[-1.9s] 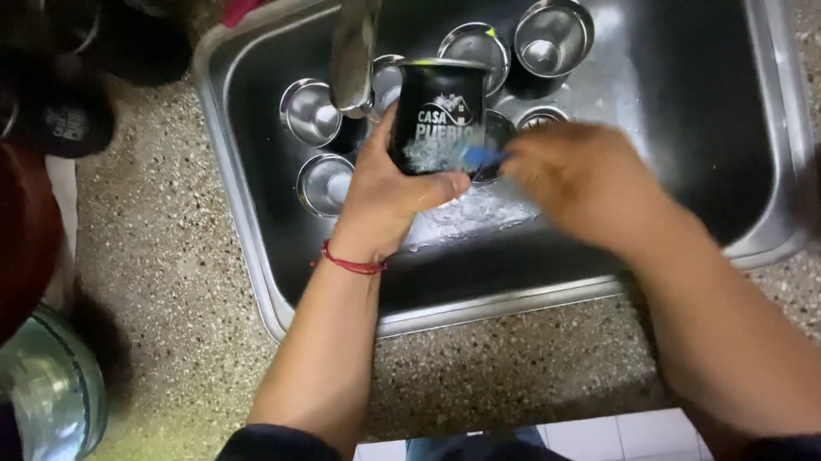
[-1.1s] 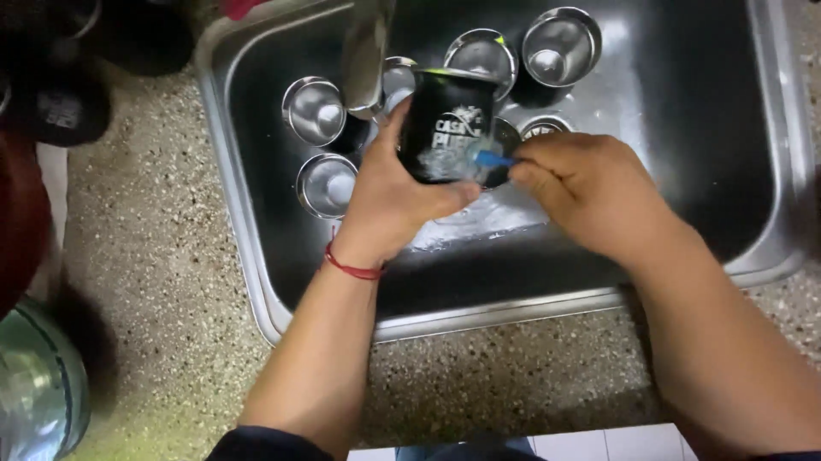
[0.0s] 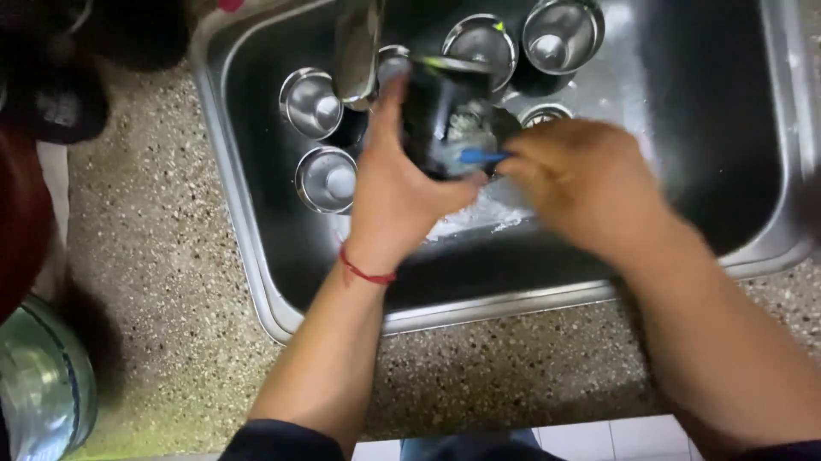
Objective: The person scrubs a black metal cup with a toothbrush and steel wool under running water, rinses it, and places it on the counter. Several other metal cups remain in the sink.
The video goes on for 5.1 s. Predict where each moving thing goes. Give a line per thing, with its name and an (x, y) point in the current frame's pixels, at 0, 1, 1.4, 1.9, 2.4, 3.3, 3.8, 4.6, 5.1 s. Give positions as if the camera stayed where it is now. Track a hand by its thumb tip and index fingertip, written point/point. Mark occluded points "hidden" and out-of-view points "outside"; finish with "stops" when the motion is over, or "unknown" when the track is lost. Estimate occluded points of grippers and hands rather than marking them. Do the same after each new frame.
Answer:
black metal cup with white logo: (448, 118) (438, 115) (447, 120) (443, 120) (454, 125) (461, 126) (439, 123) (365, 88) (389, 95)
blue and yellow toothbrush: (500, 158) (507, 157) (499, 162) (498, 173) (499, 173) (503, 173) (497, 149) (561, 106) (459, 96)
left hand: (478, 177)/(404, 76) (465, 183)/(433, 96) (468, 187)/(445, 102) (466, 187)/(443, 102) (476, 189)/(433, 91) (483, 189)/(424, 81) (468, 186)/(402, 80) (403, 137)/(329, 55) (394, 118)/(352, 43)
right hand: (502, 166)/(513, 164) (507, 165)/(513, 163) (497, 168)/(506, 172) (498, 180)/(496, 171) (500, 181)/(503, 169) (504, 182)/(518, 174) (493, 157)/(519, 159) (557, 117)/(540, 128) (430, 68)/(430, 102)

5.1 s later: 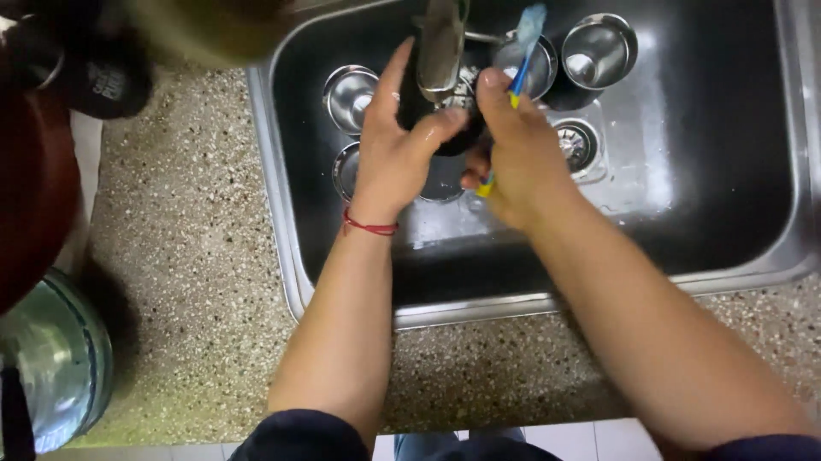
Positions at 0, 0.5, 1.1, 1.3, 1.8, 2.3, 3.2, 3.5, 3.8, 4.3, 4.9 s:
black metal cup with white logo: (445, 92) (463, 91) (455, 88) (450, 90) (448, 87) (432, 107) (437, 122) (439, 122) (462, 128) (492, 145) (499, 152)
blue and yellow toothbrush: (513, 99) (510, 111) (498, 112) (491, 119) (523, 119) (502, 122) (490, 148) (488, 151) (589, 72) (545, 141) (523, 163)
left hand: (452, 114)/(412, 41) (406, 84)/(419, 38) (448, 110)/(418, 44) (462, 128)/(416, 45) (450, 139)/(414, 53) (425, 104)/(399, 38) (455, 139)/(428, 70) (444, 143)/(424, 56) (461, 146)/(446, 68) (517, 170)/(482, 91) (516, 181)/(490, 96)
right hand: (492, 69)/(481, 102) (495, 88)/(486, 78) (491, 93)/(475, 75) (481, 104)/(472, 82) (541, 90)/(510, 83) (483, 143)/(478, 89) (465, 140)/(451, 133) (518, 124)/(453, 126) (580, 84)/(551, 70) (560, 134)/(555, 156) (532, 160)/(538, 172)

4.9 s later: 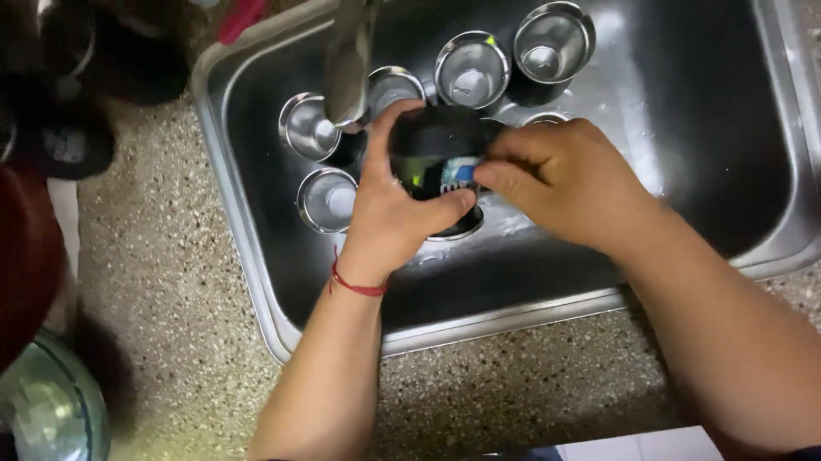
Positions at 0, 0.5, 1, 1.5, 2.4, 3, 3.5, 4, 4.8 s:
black metal cup with white logo: (443, 166) (439, 169) (446, 169) (443, 165) (388, 167) (375, 155) (399, 148) (387, 142) (400, 150)
blue and yellow toothbrush: (475, 173) (492, 156) (477, 171) (475, 169) (498, 138) (540, 146) (479, 125) (459, 150) (476, 130)
left hand: (465, 194)/(424, 110) (458, 197)/(426, 114) (466, 195)/(430, 115) (467, 191)/(422, 111) (384, 177)/(364, 127) (374, 176)/(358, 113) (395, 169)/(374, 84) (416, 164)/(354, 75) (369, 126)/(362, 82)
right hand: (482, 170)/(493, 180) (495, 157)/(530, 170) (481, 177)/(517, 165) (477, 173)/(519, 163) (503, 138)/(549, 142) (500, 163)/(509, 138) (441, 117)/(443, 66) (412, 137)/(422, 81) (440, 108)/(421, 85)

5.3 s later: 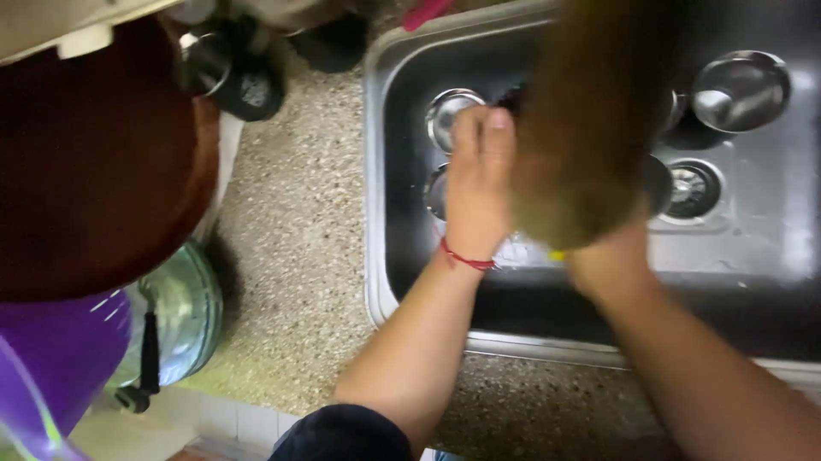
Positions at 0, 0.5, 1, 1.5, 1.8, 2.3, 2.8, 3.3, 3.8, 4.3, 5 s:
black metal cup with white logo: (516, 122) (578, 159) (550, 139) (559, 148) (572, 140) (583, 135) (598, 153) (597, 156) (587, 155) (583, 162) (599, 160)
blue and yellow toothbrush: (558, 252) (607, 208) (580, 218) (640, 165) (647, 157) (708, 133) (669, 171) (623, 211) (647, 186) (619, 204) (606, 210)
left hand: (496, 118)/(501, 111) (569, 164)/(560, 124) (506, 125)/(526, 103) (519, 139)/(521, 97) (522, 137)/(535, 86) (606, 199)/(554, 74) (618, 223)/(574, 142) (619, 224)/(571, 121) (606, 227)/(566, 158) (605, 227)/(557, 167) (612, 222)/(571, 102)
right hand: (559, 189)/(586, 133) (571, 184)/(580, 191) (561, 163)/(573, 183) (605, 132)/(598, 140) (641, 111)/(607, 138) (665, 120)/(661, 97) (680, 178)/(658, 182) (632, 216)/(631, 228) (661, 186)/(663, 212) (631, 213)/(631, 226) (621, 213)/(635, 240)

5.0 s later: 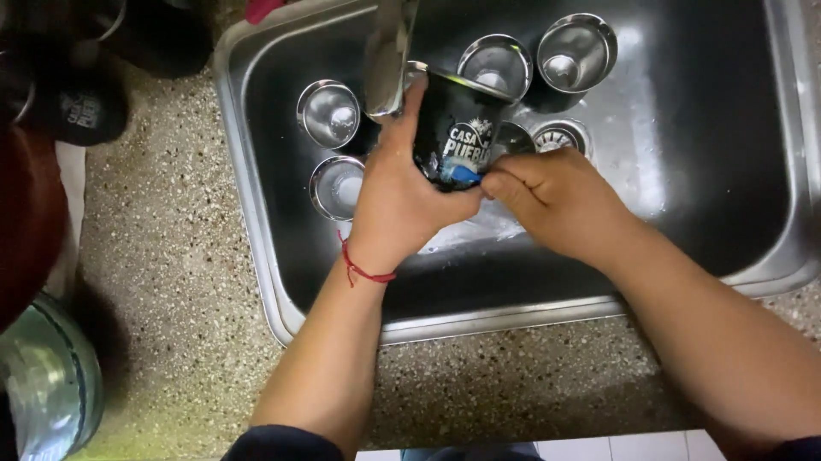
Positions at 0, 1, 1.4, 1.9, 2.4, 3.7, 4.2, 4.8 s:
black metal cup with white logo: (458, 131) (462, 130) (458, 130) (459, 128) (460, 132) (402, 123) (409, 137) (420, 151)
blue and yellow toothbrush: (478, 178) (473, 177) (473, 165) (471, 159) (491, 142) (535, 104) (518, 147) (494, 144)
left hand: (482, 190)/(420, 76) (474, 188)/(426, 74) (483, 190)/(419, 80) (483, 183)/(428, 81) (483, 189)/(435, 93) (418, 175)/(382, 79) (428, 173)/(409, 94) (386, 117)/(404, 122)
right hand: (491, 179)/(510, 203) (490, 183)/(498, 207) (498, 177)/(496, 183) (509, 181)/(492, 184) (507, 151)/(529, 161) (549, 113)/(548, 150) (474, 141)/(474, 90) (462, 122)/(455, 91)

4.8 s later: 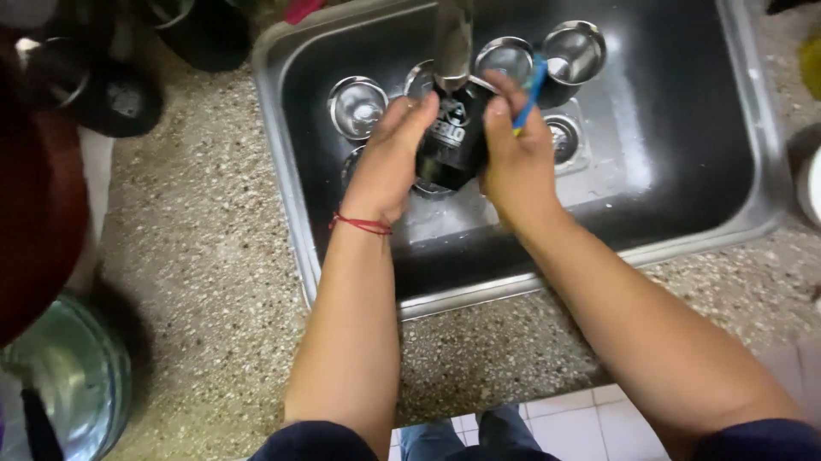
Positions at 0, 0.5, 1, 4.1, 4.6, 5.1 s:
black metal cup with white logo: (457, 131) (563, 180) (558, 176) (540, 152) (525, 139) (521, 143)
blue and yellow toothbrush: (521, 122) (658, 166) (719, 252) (745, 260) stops
steel wool scourer: hidden hidden hidden hidden (588, 140) (567, 151)
left hand: (433, 97)/(441, 105) (556, 159)/(572, 129) (548, 155)/(572, 132) (552, 114)/(550, 106) (557, 108)/(533, 105) (561, 121)/(510, 103)
right hand: (495, 102)/(484, 79) (627, 154)/(615, 103) (734, 264)/(733, 237) outside (595, 152)/(610, 147) (567, 176)/(561, 175)

